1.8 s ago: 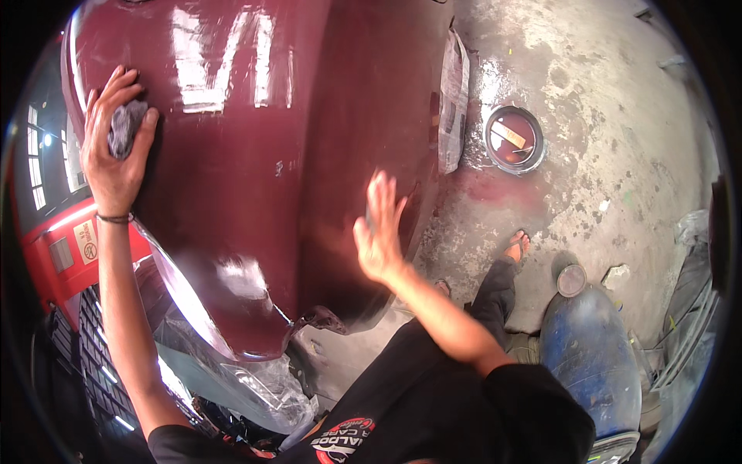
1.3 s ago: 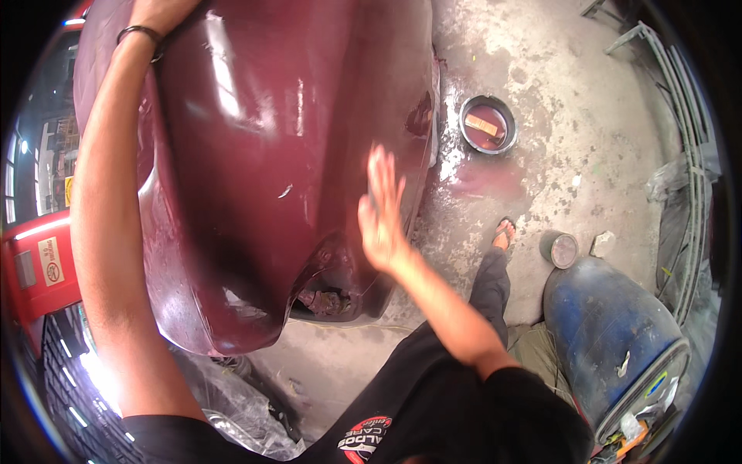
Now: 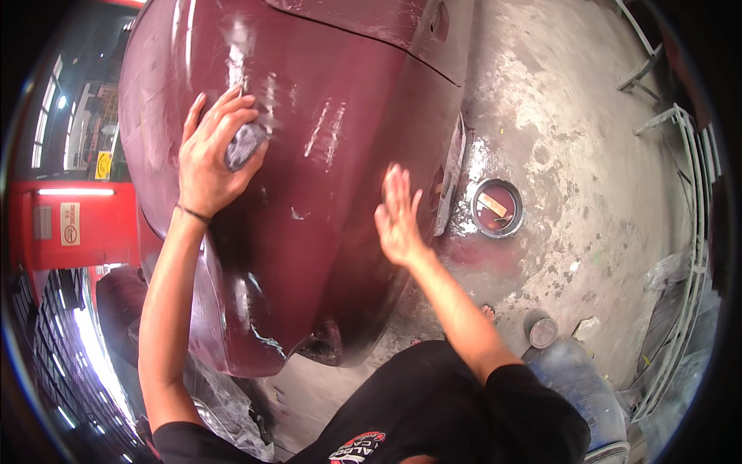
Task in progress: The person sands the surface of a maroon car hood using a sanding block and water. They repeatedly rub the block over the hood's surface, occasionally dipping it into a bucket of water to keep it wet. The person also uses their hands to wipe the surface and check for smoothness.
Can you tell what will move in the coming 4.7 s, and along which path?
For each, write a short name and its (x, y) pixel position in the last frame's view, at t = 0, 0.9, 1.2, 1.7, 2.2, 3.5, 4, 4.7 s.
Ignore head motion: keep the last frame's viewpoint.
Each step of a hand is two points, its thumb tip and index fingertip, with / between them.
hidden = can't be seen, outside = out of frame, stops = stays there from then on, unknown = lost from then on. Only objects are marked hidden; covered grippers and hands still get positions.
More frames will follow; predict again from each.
crumpled gray cloth: (245, 145) (235, 137) (234, 121) (236, 115) (281, 207) (289, 212) (209, 314) (186, 309)
small sandpaper block: (387, 195) (383, 222) hidden hidden hidden hidden (273, 333) hidden
left hand: (256, 140)/(255, 114) (249, 131)/(251, 109) (252, 114)/(259, 90) (259, 118)/(258, 95) (291, 211)/(298, 194) (286, 220)/(288, 202) (231, 335)/(214, 317) (196, 328)/(214, 315)
right hand: (381, 200)/(394, 164) (373, 230)/(389, 195) (446, 159)/(456, 151) (431, 207)/(443, 192) (390, 298)/(409, 276) (274, 356)/(267, 332) (274, 346)/(267, 326) (256, 299)/(251, 272)

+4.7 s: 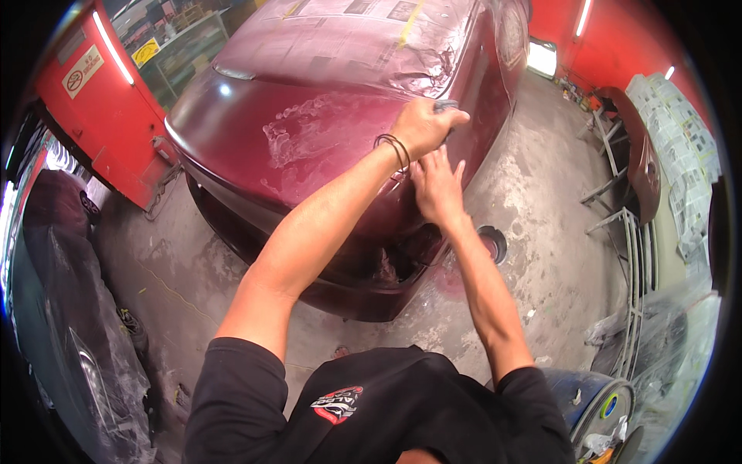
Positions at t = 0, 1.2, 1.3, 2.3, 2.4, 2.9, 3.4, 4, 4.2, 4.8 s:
crumpled gray cloth: (445, 107) (385, 113) (384, 113) (374, 114) (369, 116) (364, 117) (373, 115) (371, 114) (374, 113) (368, 107)
small sandpaper block: hidden hidden hidden hidden hidden hidden hidden hidden (434, 114) (425, 156)
left hand: (463, 116)/(452, 127) (385, 120)/(373, 108) (383, 120)/(372, 108) (377, 123)/(366, 111) (372, 122)/(360, 111) (369, 123)/(357, 113) (375, 120)/(363, 112) (376, 121)/(363, 112) (377, 117)/(364, 110) (377, 116)/(365, 107)
right hand: (413, 169)/(422, 148) (427, 157)/(438, 137) (427, 158)/(440, 139) (440, 129)/(449, 111) (439, 134)/(444, 113) (444, 128)/(446, 106) (438, 137)/(441, 115) (428, 130)/(433, 113) (430, 122)/(436, 105) (422, 178)/(426, 151)

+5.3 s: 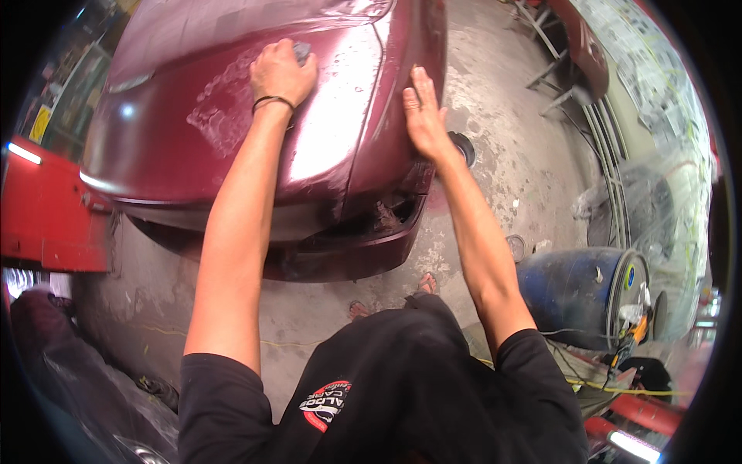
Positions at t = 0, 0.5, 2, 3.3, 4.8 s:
crumpled gray cloth: (301, 52) (286, 65) (402, 15) (398, 21) (400, 7)
small sandpaper block: (389, 54) (392, 33) (422, 85) hidden hidden
left hand: (306, 55)/(282, 46) (299, 66)/(279, 55) (409, 25)/(409, 10) (396, 24)/(404, 16) (400, 13)/(408, 7)
right hand: (397, 96)/(410, 74) (379, 57)/(385, 33) (419, 93)/(423, 78) (424, 104)/(422, 103) (426, 119)/(422, 118)

